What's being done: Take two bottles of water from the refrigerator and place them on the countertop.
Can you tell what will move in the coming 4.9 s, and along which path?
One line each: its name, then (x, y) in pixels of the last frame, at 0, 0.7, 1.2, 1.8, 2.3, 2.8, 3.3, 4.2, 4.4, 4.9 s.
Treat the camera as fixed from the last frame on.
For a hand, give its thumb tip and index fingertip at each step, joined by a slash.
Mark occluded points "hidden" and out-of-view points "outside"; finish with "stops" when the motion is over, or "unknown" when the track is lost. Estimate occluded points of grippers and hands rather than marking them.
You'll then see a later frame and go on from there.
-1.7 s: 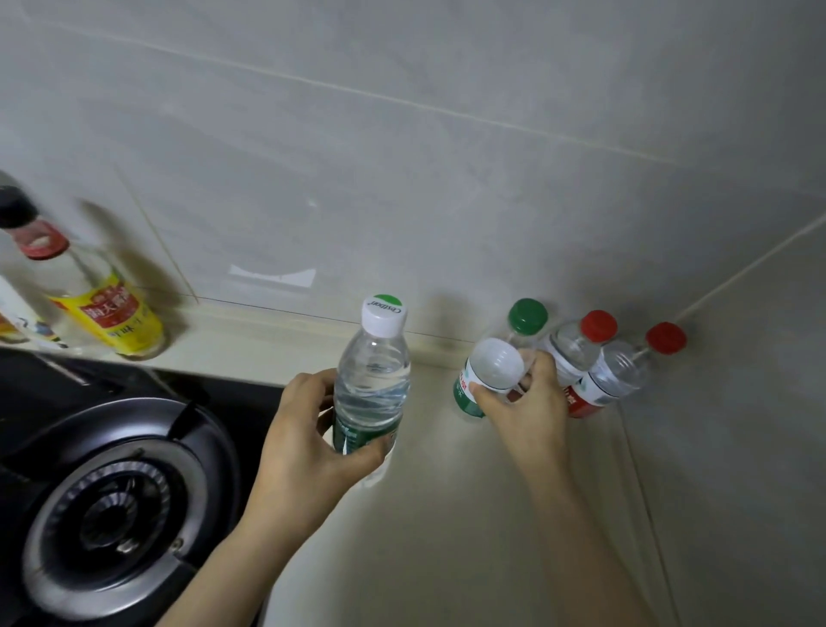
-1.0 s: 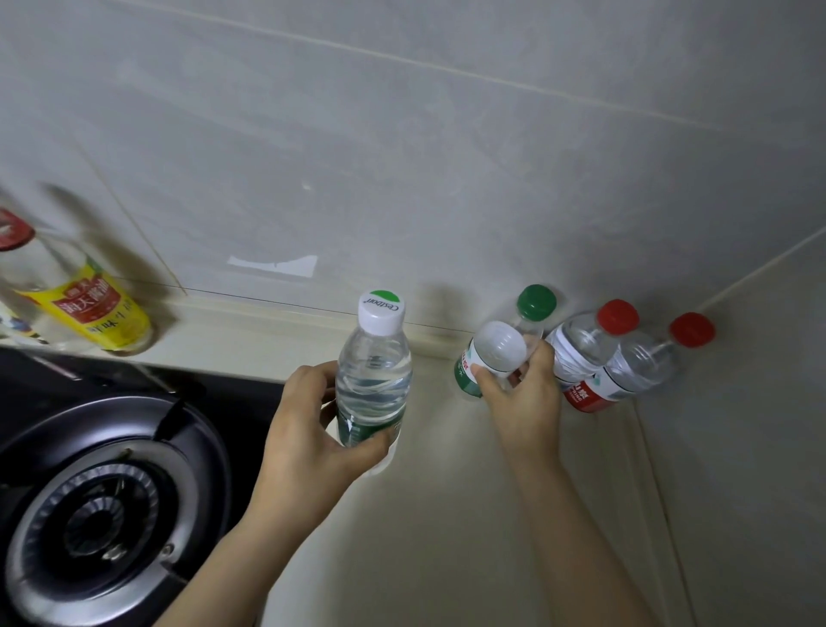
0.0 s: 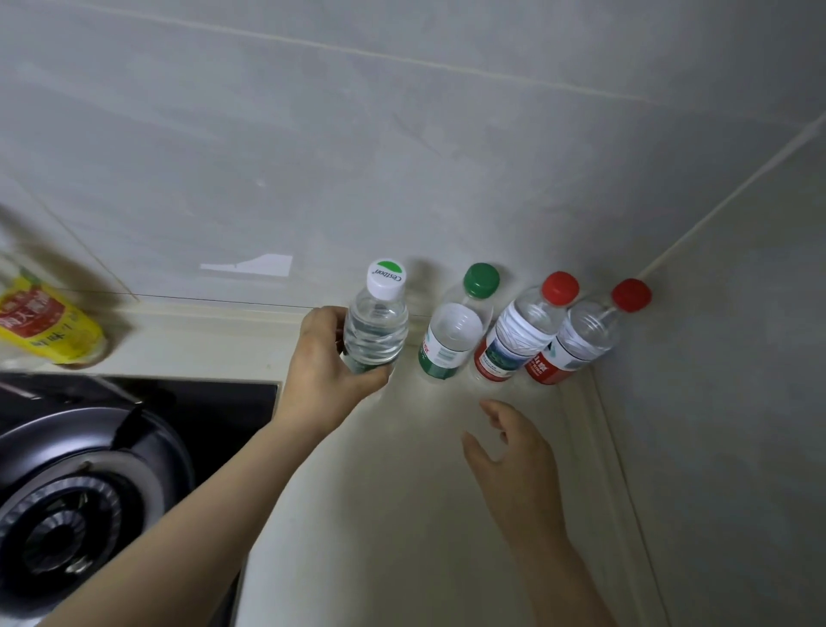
water bottle with white-green cap and dark green label: (376, 326) (397, 317) (394, 335) (394, 335) (394, 335) (394, 335) hidden hidden hidden hidden
left hand: (394, 364)/(358, 322) (413, 348)/(382, 313) (394, 366)/(355, 309) (241, 514)/(218, 394) unknown
right hand: (467, 434)/(481, 400) (475, 442)/(490, 409) (477, 440)/(492, 401) (449, 521)/(463, 438) unknown

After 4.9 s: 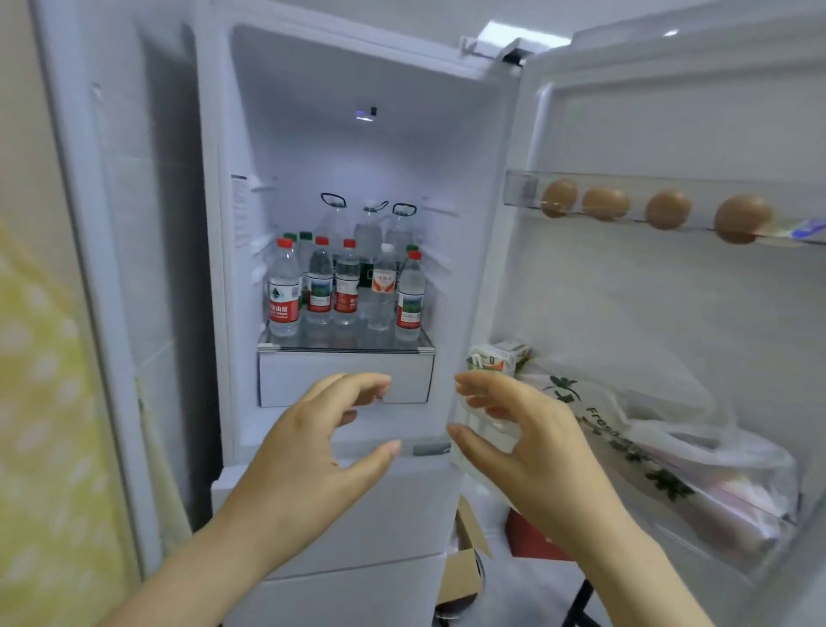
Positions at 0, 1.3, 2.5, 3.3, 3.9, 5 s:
left hand: (399, 446)/(400, 388) (364, 314)/(363, 289) (384, 290)/(368, 269) (388, 294)/(379, 276) (385, 299)/(375, 279) (383, 294)/(387, 272)
right hand: (451, 427)/(453, 377) (399, 314)/(405, 294) (399, 298)/(413, 280) (398, 303)/(418, 287) stops

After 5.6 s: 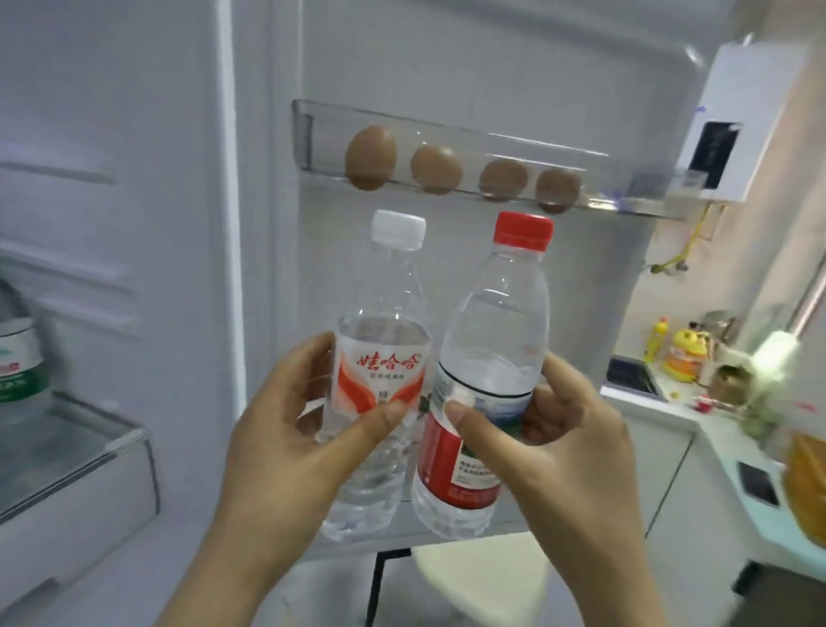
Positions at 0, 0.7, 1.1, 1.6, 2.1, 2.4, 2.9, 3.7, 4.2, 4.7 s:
water bottle with white cap and red-white label: (377, 375) outside outside hidden hidden hidden hidden hidden hidden hidden
red-capped water bottle with landscape label: (484, 378) outside outside hidden hidden hidden hidden hidden hidden hidden
left hand: (415, 427)/(366, 339) outside outside unknown
right hand: (449, 430)/(476, 362) outside outside unknown

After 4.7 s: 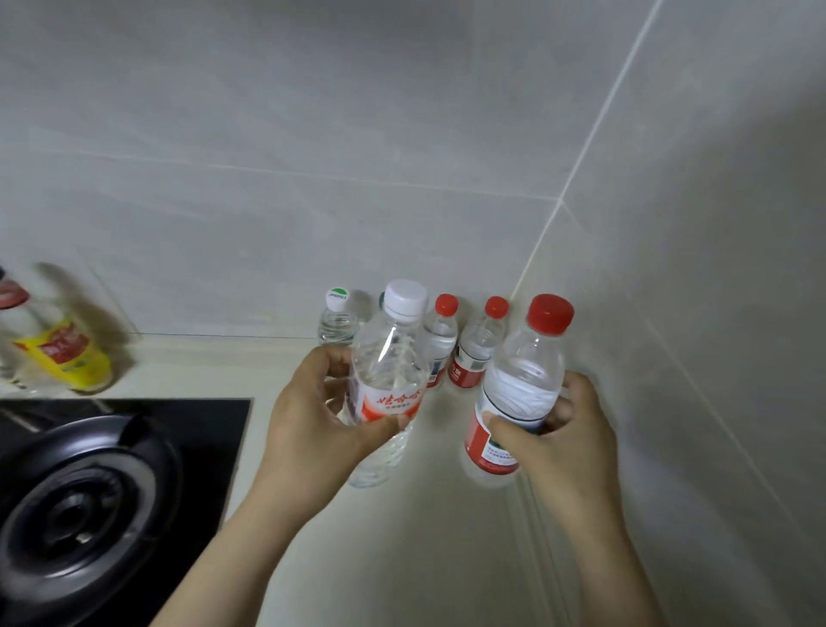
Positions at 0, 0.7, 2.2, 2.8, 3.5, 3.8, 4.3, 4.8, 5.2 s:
water bottle with white cap and red-white label: (386, 384) (388, 393) (404, 390) (437, 366) (457, 361) (458, 359) (440, 382) stops
red-capped water bottle with landscape label: (518, 389) (498, 402) (495, 391) (482, 389) stops
left hand: (410, 423)/(370, 373) (401, 441)/(370, 405) (414, 436)/(384, 402) (444, 398)/(416, 369) (464, 387)/(434, 360) (464, 388)/(435, 359) (437, 392)/(417, 354) (354, 372)/(343, 317) (139, 366)/(95, 259)
right hand: (484, 425)/(528, 382) (465, 408)/(503, 383) (473, 411)/(507, 387) (482, 447)/(498, 422) (483, 451)/(501, 427) (483, 447)/(500, 423) (488, 437)/(502, 410) (452, 376)/(463, 332) (290, 316)/(312, 233)

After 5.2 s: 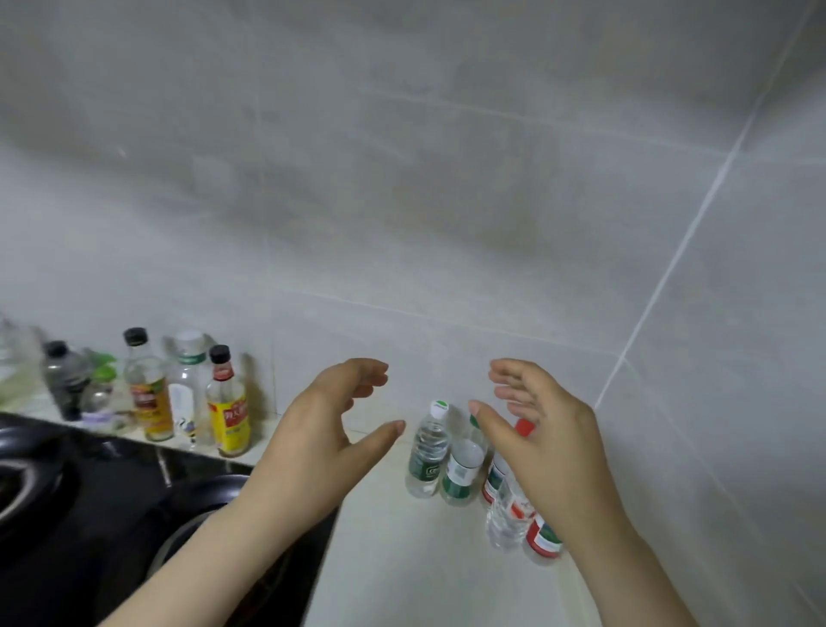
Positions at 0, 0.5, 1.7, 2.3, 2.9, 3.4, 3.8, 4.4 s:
left hand: (404, 420)/(390, 366) (143, 535)/(98, 457) unknown
right hand: (471, 408)/(487, 367) (243, 436)/(246, 376) unknown

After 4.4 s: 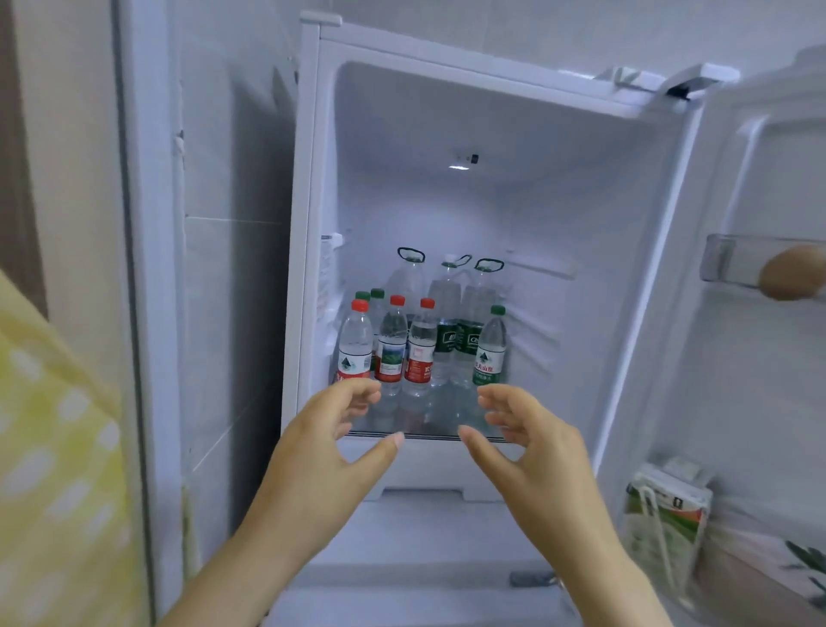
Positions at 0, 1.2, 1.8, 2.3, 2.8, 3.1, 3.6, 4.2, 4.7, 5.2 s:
red-capped water bottle with red-white label: (355, 352) (355, 352) (355, 352) (356, 349) (364, 364) (385, 368) (413, 367) (492, 383) (664, 434) outside
red-capped water bottle with red-white picture label: (421, 346) (421, 346) (421, 346) (420, 343) (434, 350) (452, 345) (484, 346) (580, 376) outside hidden
left hand: (400, 438)/(390, 390) (387, 349)/(356, 312) (382, 351)/(341, 314) (377, 356)/(344, 312) (389, 367)/(369, 336) (416, 364)/(391, 337) (440, 368)/(417, 334) (515, 392)/(504, 353) (715, 461)/(695, 394) outside
right hand: (459, 431)/(473, 391) (422, 342)/(428, 326) (420, 343)/(431, 326) (407, 351)/(423, 333) (419, 361)/(432, 343) (437, 357)/(449, 339) (466, 362)/(480, 341) (549, 387)/(570, 367) (753, 464)/(798, 440) unknown

